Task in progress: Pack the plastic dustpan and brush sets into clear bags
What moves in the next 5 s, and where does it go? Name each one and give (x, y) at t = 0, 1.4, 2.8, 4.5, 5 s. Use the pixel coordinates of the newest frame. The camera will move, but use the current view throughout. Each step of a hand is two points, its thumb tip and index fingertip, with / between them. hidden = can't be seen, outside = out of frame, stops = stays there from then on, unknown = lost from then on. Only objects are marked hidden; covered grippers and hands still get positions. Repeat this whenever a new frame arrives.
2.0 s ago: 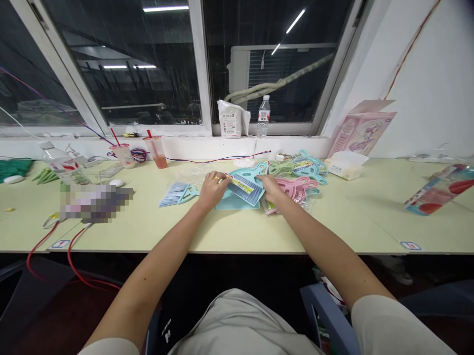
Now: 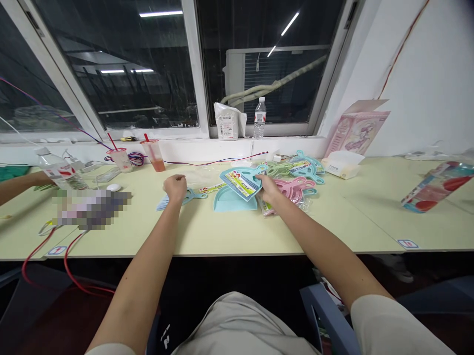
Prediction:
blue dustpan and brush set: (244, 181) (232, 183) (217, 177) (212, 176) (217, 179)
yellow printed label card: (240, 184) (224, 184) (207, 178) (202, 178) (209, 180)
clear plastic bag: hidden hidden (238, 196) (263, 170) (256, 174)
left hand: (185, 179)/(187, 178) (221, 185)/(221, 182) (204, 178)/(203, 177) (198, 177)/(196, 178) (205, 177)/(204, 172)
right hand: (255, 176)/(254, 174) (239, 186)/(240, 177) (243, 195)/(249, 195) (270, 165)/(276, 167) (262, 174)/(267, 170)

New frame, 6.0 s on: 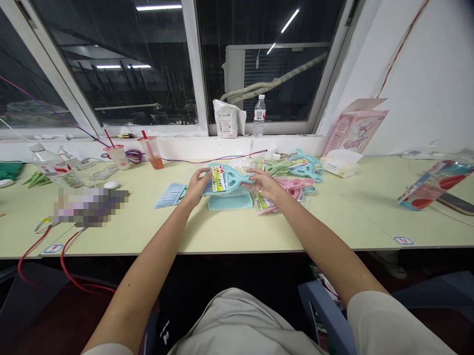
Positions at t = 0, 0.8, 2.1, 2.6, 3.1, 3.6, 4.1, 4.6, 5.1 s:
blue dustpan and brush set: (226, 178) (228, 176) (222, 174) (223, 173) (224, 174) (229, 175) (234, 170) (222, 177) (234, 195)
yellow printed label card: (218, 178) (222, 175) (215, 174) (217, 175) (217, 175) (223, 176) (228, 169) (215, 174) (231, 186)
clear plastic bag: (241, 179) (239, 177) (235, 175) (234, 174) (234, 175) (232, 176) (236, 172) (223, 179) (234, 197)
left hand: (214, 174)/(211, 169) (210, 175)/(214, 175) (205, 173)/(205, 176) (208, 171)/(209, 173) (209, 169)/(209, 175) (209, 176)/(207, 174) (195, 164)/(204, 171) (203, 175)/(201, 174) (216, 178)/(212, 176)
right hand: (249, 180)/(249, 171) (249, 178)/(248, 169) (249, 180)/(249, 173) (248, 174)/(252, 171) (251, 174)/(252, 175) (255, 176)/(255, 175) (260, 172)/(258, 168) (243, 178)/(244, 179) (245, 180)/(245, 171)

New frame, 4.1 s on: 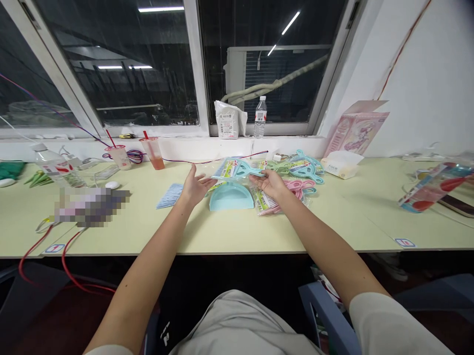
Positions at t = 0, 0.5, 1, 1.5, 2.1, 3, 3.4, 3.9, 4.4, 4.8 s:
blue dustpan and brush set: (236, 171) (223, 177) (235, 196) (236, 194) (232, 201) (235, 197) (232, 191) (238, 187) (238, 180) (233, 170)
yellow printed label card: (230, 170) (216, 174) (233, 187) (233, 186) (233, 191) (235, 188) (230, 183) (234, 180) (233, 175) (226, 168)
clear plastic bag: (237, 173) (224, 179) (235, 198) (236, 196) (232, 203) (235, 199) (232, 193) (237, 190) (236, 182) (233, 172)
left hand: (197, 164)/(205, 171) (204, 175)/(202, 174) (218, 178)/(213, 177) (216, 176)/(215, 178) (229, 184)/(213, 183) (221, 183)/(214, 178) (213, 179)/(213, 174) (213, 176)/(214, 173) (216, 173)/(213, 173) (216, 173)/(210, 174)
right hand: (261, 173)/(259, 169) (244, 179)/(246, 180) (246, 181)/(247, 172) (247, 176)/(254, 179) (237, 182)/(252, 181) (248, 180)/(250, 178) (253, 176)/(251, 170) (254, 175)/(252, 169) (256, 166)/(254, 168) (254, 174)/(259, 169)

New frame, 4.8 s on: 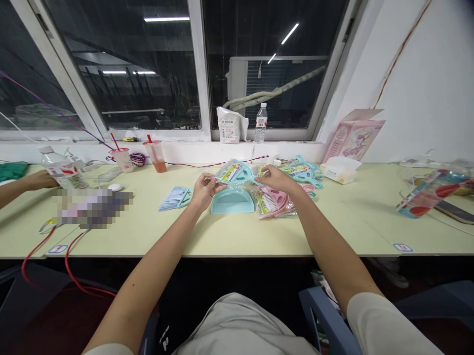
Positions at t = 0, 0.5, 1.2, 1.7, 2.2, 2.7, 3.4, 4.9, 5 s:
blue dustpan and brush set: (237, 175) (242, 174) (264, 173) stops
yellow printed label card: (229, 173) (236, 172) (256, 173) stops
clear plastic bag: (237, 177) (242, 175) (264, 173) stops
blue plastic dustpan: (233, 201) (233, 201) (233, 201) (233, 201) (231, 200) (240, 197) (240, 195) (238, 206) (237, 207)
small blue hand brush: (177, 198) (177, 198) (177, 198) (177, 198) (175, 200) (174, 200) (211, 206) (237, 203) (236, 204)
left hand: (218, 177)/(213, 178) (226, 183)/(221, 178) (216, 188)/(219, 185) (201, 188)/(202, 185) (205, 199)/(207, 194) (202, 202)/(205, 198) (212, 179)/(208, 176) (233, 190)/(231, 194) (233, 191)/(229, 195)
right hand: (255, 178)/(260, 173) (266, 174)/(262, 168) (282, 173)/(279, 168) (268, 167)/(265, 161) (244, 197)/(241, 193) (253, 187)/(248, 184) (250, 187)/(244, 183) (239, 192)/(241, 191) (238, 193)/(240, 193)

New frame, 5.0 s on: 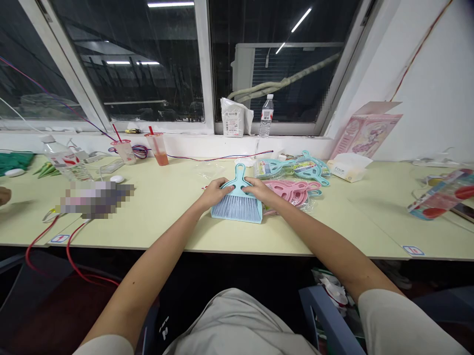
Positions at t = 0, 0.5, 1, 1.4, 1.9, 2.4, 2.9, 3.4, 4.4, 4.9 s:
blue plastic dustpan: (238, 202) (240, 203) (250, 184) (251, 183) (240, 187) (237, 189) (230, 194) (225, 195) (224, 196) (227, 205)
small blue hand brush: (238, 199) (240, 201) (249, 183) (250, 182) (239, 187) (237, 189) (230, 193) (225, 195) (224, 194) (227, 204)
yellow printed label card: (207, 187) (207, 187) (214, 187) (213, 193) (227, 190) (231, 189) (223, 194) (218, 196) (216, 197) (220, 207)
clear plastic bag: (213, 172) (213, 172) (213, 172) (213, 172) (213, 172) (213, 172) (213, 172) (213, 172) (218, 171) (220, 180)
left hand: (235, 186)/(231, 190) (239, 186)/(227, 190) (209, 187)/(202, 188) (206, 189)/(202, 184) (220, 174)/(216, 172) (223, 185)/(226, 182) (216, 184)/(212, 182) (208, 187)/(206, 182) (200, 182)/(202, 177) (202, 188)/(204, 185)
right hand: (240, 188)/(242, 188) (238, 187)/(244, 191) (256, 174)/(257, 173) (259, 174)/(259, 173) (248, 183)/(249, 179) (245, 186)/(244, 181) (240, 189)/(239, 184) (243, 191)/(242, 194) (247, 195)/(237, 188) (255, 201)/(239, 198)

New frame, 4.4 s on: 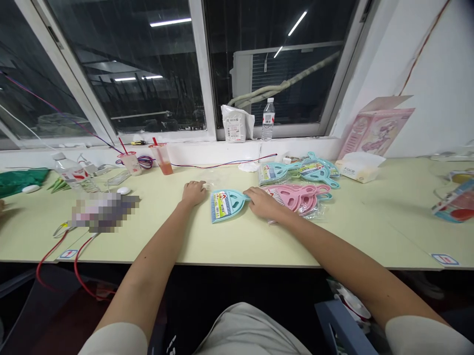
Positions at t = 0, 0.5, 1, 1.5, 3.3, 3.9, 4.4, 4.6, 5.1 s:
blue plastic dustpan: (229, 204) (233, 214) (234, 198) (211, 188) (205, 189) (215, 190) (214, 190) (220, 188) (226, 189)
small blue hand brush: (229, 203) (233, 213) (234, 197) (211, 187) (205, 188) (215, 189) (214, 189) (220, 187) (226, 188)
yellow printed label card: (221, 205) (225, 216) (224, 199) (205, 189) (197, 189) (208, 191) (208, 190) (214, 187) (220, 190)
clear plastic bag: (221, 180) (224, 189) (241, 204) (249, 199) hidden (251, 186) (252, 182) (243, 187) (242, 190)
left hand: (204, 190)/(206, 185) (207, 196)/(209, 192) (211, 185)/(213, 189) (199, 188)/(204, 185) (190, 189)/(196, 185) (200, 189)/(205, 185) (200, 189)/(206, 185) (205, 188)/(211, 184) (210, 188)/(216, 183)
right hand: (252, 202)/(242, 195) (261, 208)/(245, 205) (261, 201)/(246, 193) (250, 190)/(250, 179) unknown

